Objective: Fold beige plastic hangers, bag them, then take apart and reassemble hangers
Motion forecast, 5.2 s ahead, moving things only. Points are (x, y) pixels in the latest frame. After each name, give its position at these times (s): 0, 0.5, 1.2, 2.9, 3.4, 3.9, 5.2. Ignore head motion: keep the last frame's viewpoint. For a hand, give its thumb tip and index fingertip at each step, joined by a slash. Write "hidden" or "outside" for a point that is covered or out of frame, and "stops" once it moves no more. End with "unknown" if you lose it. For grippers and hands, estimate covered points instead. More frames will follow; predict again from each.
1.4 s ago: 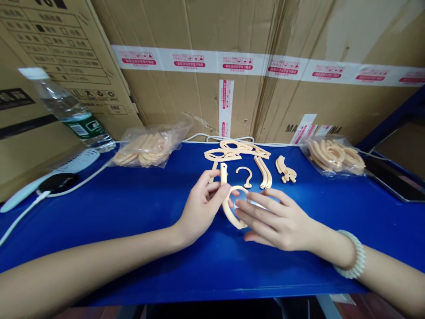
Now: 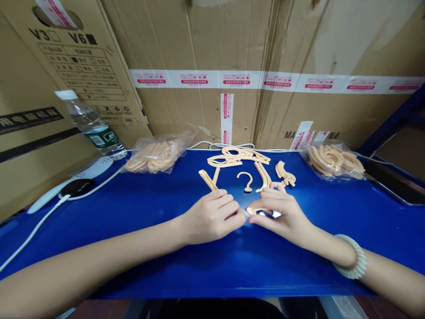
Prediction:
beige hanger arm: (212, 184) (212, 182) (222, 177) (217, 170) stops
beige hanger hook: (264, 209) (261, 186) (249, 181) (244, 178) stops
left hand: (243, 214)/(239, 219) (210, 198)/(215, 200) (230, 199)/(227, 194) (226, 192)/(229, 192) stops
right hand: (249, 219)/(250, 213) (255, 191)/(250, 188) (250, 191)/(245, 181) unknown

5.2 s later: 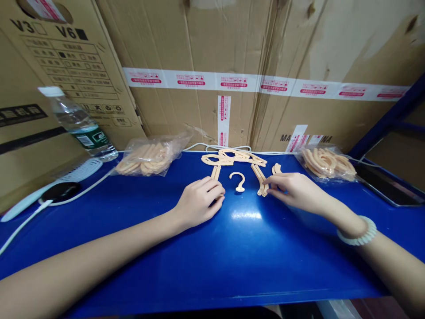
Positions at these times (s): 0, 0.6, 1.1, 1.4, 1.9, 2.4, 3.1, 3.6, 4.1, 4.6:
beige folding hanger body arm: (217, 160) (217, 160) (217, 160) (217, 160) (223, 160) (229, 152) (251, 202) (224, 180) (236, 204) (229, 235)
beige slotted hanger arm: hidden hidden hidden hidden hidden hidden (257, 217) (250, 202) hidden hidden
beige hanger hook: hidden hidden hidden hidden hidden hidden (250, 210) (232, 187) (223, 211) (212, 239)
small beige hanger end piece: hidden hidden hidden hidden hidden hidden hidden hidden (281, 177) (280, 203)
left hand: (221, 195)/(223, 197) (215, 188)/(220, 190) (220, 193)/(221, 196) (219, 187)/(219, 183) (224, 165)/(230, 158) (226, 156)/(232, 150) (247, 206)/(248, 196) (227, 185)/(224, 182) (241, 207)/(240, 203) (247, 215)/(248, 209)
right hand: (269, 188)/(263, 187) (250, 216)/(252, 219) (250, 217)/(253, 219) (251, 216)/(251, 218) (253, 217)/(253, 218) (260, 203)/(252, 204) (260, 196)/(266, 204) (264, 188)/(267, 193) (259, 194)/(257, 190) (256, 206)/(249, 207)

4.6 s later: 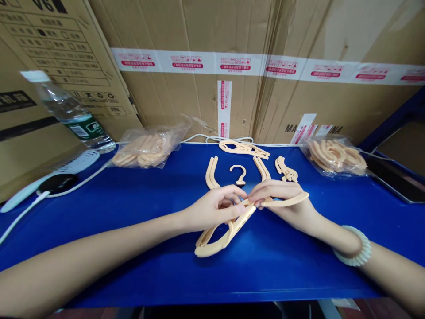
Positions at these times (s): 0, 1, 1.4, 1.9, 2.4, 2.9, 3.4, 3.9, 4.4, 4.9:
beige folding hanger body arm: (226, 234) (223, 229) (225, 223) (228, 218) (224, 212) (224, 211) (232, 206) (234, 190) (226, 188) (225, 189)
beige slotted hanger arm: hidden hidden hidden hidden hidden (235, 211) (240, 207) (268, 190) (282, 190) (284, 190)
beige hanger hook: (209, 235) hidden hidden hidden hidden (231, 222) (236, 207) (241, 195) (241, 187) (239, 187)
small beige hanger end piece: (286, 201) (285, 227) (296, 149) (287, 169) (283, 168) stops
small beige hanger end piece: hidden hidden (221, 215) (217, 213) (214, 207) (216, 208) (229, 190) (240, 174) (224, 175) (222, 174)
left hand: (248, 211)/(249, 203) (246, 202)/(239, 219) (246, 192)/(248, 206) (247, 191)/(243, 199) (241, 183)/(243, 190) (240, 184)/(242, 187) (243, 189)/(247, 186) (241, 193)/(240, 187) (242, 184)/(239, 195) (235, 181)/(235, 197)
right hand: (257, 202)/(250, 203) (258, 208)/(253, 214) (295, 161)/(289, 155) (290, 167)/(283, 159) (287, 164)/(280, 159) (246, 240)/(236, 238) (244, 224)/(243, 229) (252, 209)/(254, 215) (257, 199)/(261, 207) (259, 203)/(260, 210)

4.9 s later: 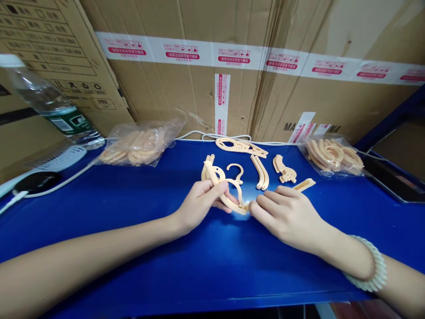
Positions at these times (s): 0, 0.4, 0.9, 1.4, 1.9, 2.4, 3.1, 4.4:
beige folding hanger body arm: (222, 191) (223, 196) (222, 194) (221, 194) (221, 193) (222, 188) (228, 196) (233, 184)
beige slotted hanger arm: (287, 193) (275, 171) (267, 170) (267, 170) stops
beige hanger hook: (236, 188) (238, 193) (238, 193) (237, 192) (236, 193) (233, 192) (239, 201) (246, 209)
small beige hanger end piece: (218, 174) (224, 176) (223, 175) (223, 174) (223, 174) (226, 174) (237, 178) (247, 174)
left hand: (233, 181)/(232, 198) (237, 184)/(232, 201) (237, 184)/(233, 200) (234, 183)/(230, 197) (233, 184)/(230, 196) (235, 190)/(236, 175) (239, 195)/(240, 182) (232, 189)/(239, 179)
right hand: (257, 204)/(258, 212) (275, 176)/(272, 177) (277, 182)/(268, 190) (278, 182)/(270, 187) (292, 176)/(280, 164) (256, 209)/(234, 194) (252, 211)/(236, 202) (259, 204)/(245, 183)

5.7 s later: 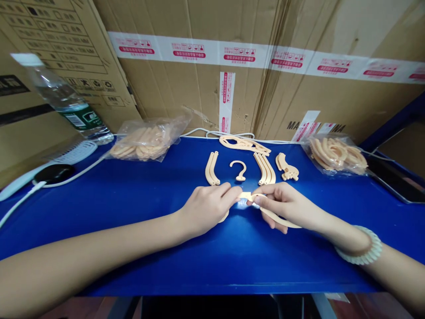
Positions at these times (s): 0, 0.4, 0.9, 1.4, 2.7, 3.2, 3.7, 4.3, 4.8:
beige folding hanger body arm: (229, 200) (230, 201) (229, 203) (229, 202) (227, 197) (228, 199) (225, 196) (225, 190) (228, 177)
beige hanger hook: (224, 216) (224, 221) (222, 225) (222, 224) (244, 203) (247, 204) (246, 198) (247, 182) (265, 188)
small beige hanger end piece: (276, 215) (274, 217) (271, 220) (265, 218) (296, 154) (286, 163) (284, 162) (289, 166) (289, 166)
left hand: (235, 196)/(235, 195) (233, 197)/(231, 201) (231, 197)/(227, 204) (236, 197)/(228, 202) (238, 181)/(240, 181) (239, 183)/(237, 181) (235, 180)/(232, 178) (230, 174)/(227, 165) (243, 212)/(256, 205)
right hand: (251, 198)/(253, 208) (249, 201)/(251, 211) (247, 204)/(253, 215) (248, 200)/(258, 218) (290, 157)/(287, 156) (290, 168)/(280, 172) (293, 168)/(279, 170) (247, 210)/(241, 206) (250, 209)/(254, 207)

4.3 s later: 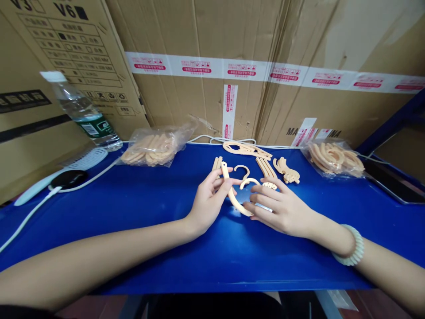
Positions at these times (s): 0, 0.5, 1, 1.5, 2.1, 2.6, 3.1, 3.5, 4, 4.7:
beige folding hanger body arm: (231, 192) (242, 180) (229, 186) (227, 177) (215, 170) (208, 171) (215, 165) stops
beige hanger hook: (252, 184) (269, 190) (268, 194) (269, 200) (269, 175) (245, 171) (252, 175) (252, 175) (252, 175) (247, 174)
left hand: (236, 177)/(233, 170) (249, 212)/(261, 205) (248, 207)/(246, 210) (248, 203)/(244, 210) (212, 184)/(218, 187) (210, 185)/(219, 188) (208, 186)/(221, 188) (226, 220)/(238, 186) (226, 221)/(237, 187) (233, 198)/(238, 172)
right hand: (252, 211)/(247, 208) (256, 209)/(259, 208) (254, 211)/(253, 208) (255, 218)/(252, 209) (264, 181)/(261, 175) (242, 182)/(241, 180) (276, 168)/(266, 159) (285, 193)/(280, 169) (281, 195)/(275, 165) (247, 189)/(243, 180)

